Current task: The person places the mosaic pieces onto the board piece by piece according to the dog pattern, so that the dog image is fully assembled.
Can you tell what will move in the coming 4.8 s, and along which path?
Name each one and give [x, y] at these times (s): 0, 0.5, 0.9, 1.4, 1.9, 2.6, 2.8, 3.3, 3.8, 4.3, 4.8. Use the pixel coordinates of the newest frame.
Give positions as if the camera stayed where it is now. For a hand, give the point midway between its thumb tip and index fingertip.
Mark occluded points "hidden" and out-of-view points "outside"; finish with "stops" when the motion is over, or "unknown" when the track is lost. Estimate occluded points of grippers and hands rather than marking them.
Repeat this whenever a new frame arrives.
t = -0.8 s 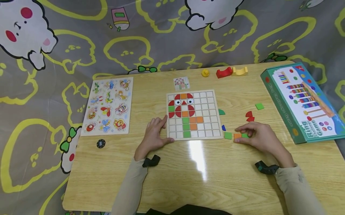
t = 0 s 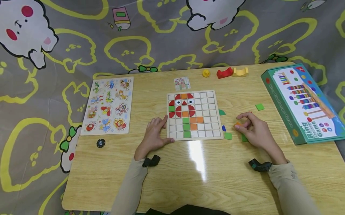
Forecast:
orange square tile: [237, 125] [217, 122] [203, 124] [201, 126] stops
green square tile: [228, 136] [228, 136] [228, 136] [228, 136] [228, 136] [228, 136] [228, 136] [228, 136] [231, 129] stops
right hand: [240, 123] [221, 123] [208, 126] [206, 127] [206, 127] [212, 125] [227, 121] [233, 134] [236, 129] [227, 112] [226, 115]

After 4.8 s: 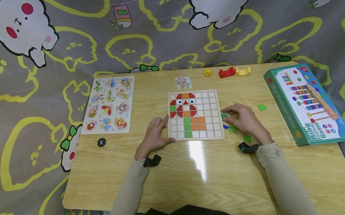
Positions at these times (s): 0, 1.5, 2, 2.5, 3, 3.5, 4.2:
green square tile: [247, 139] [247, 139] [247, 139] [247, 139] [247, 139] [248, 139] [246, 127]
teal quarter-circle tile: [224, 115] [218, 114] [210, 118] stops
right hand: [227, 115] [223, 115] [215, 120] [213, 120] [229, 118] [250, 134] [247, 126]

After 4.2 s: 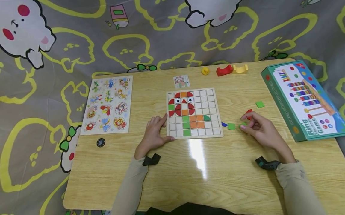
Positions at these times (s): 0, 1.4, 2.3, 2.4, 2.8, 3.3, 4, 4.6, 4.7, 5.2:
green square tile: [231, 127] [231, 127] [231, 127] [231, 126] [231, 126] [232, 122] [212, 129] [209, 131] stops
green square tile: [244, 124] [208, 124] stops
right hand: [245, 123] [214, 124] [232, 123] [236, 125] [238, 127] [238, 122] [219, 129] [216, 131] [215, 131] [232, 121]

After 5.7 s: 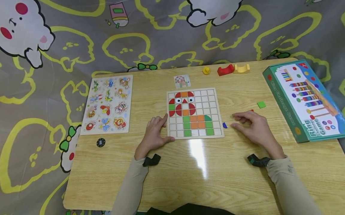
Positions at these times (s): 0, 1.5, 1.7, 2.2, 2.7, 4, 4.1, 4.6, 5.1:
red quarter-circle tile: hidden [237, 108] [230, 105] [212, 98] [199, 98] stops
right hand: [238, 120] [243, 107] [236, 103] [217, 98] [204, 97] [210, 97] [217, 96] [250, 102] [266, 103]

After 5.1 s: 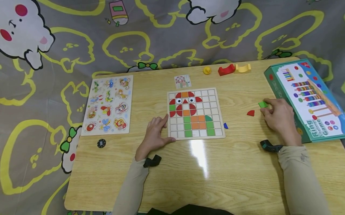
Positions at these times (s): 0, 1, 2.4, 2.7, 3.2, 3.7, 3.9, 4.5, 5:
green square tile: [263, 105] [246, 98] [199, 106] stops
red quarter-circle tile: [251, 113] [251, 113] [251, 113] [251, 113] [251, 113] [248, 112] [244, 111] [242, 109] [218, 106]
right hand: [268, 103] [251, 97] [205, 105] [207, 104] [246, 103] [252, 113] [249, 111] [249, 110] [225, 106]

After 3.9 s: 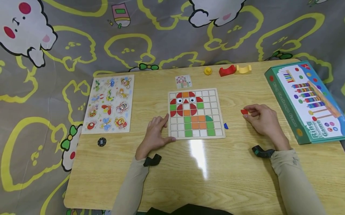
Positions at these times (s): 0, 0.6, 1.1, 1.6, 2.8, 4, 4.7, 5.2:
red quarter-circle tile: [244, 112] [242, 109] [218, 106] [204, 110] [201, 111] stops
small blue tile: [226, 126] [226, 126] [226, 126] [226, 126] [226, 126] [227, 125] [229, 124] [228, 117]
right hand: [249, 112] [249, 111] [226, 107] [211, 110] [208, 111] [231, 125] [235, 124] [234, 117]

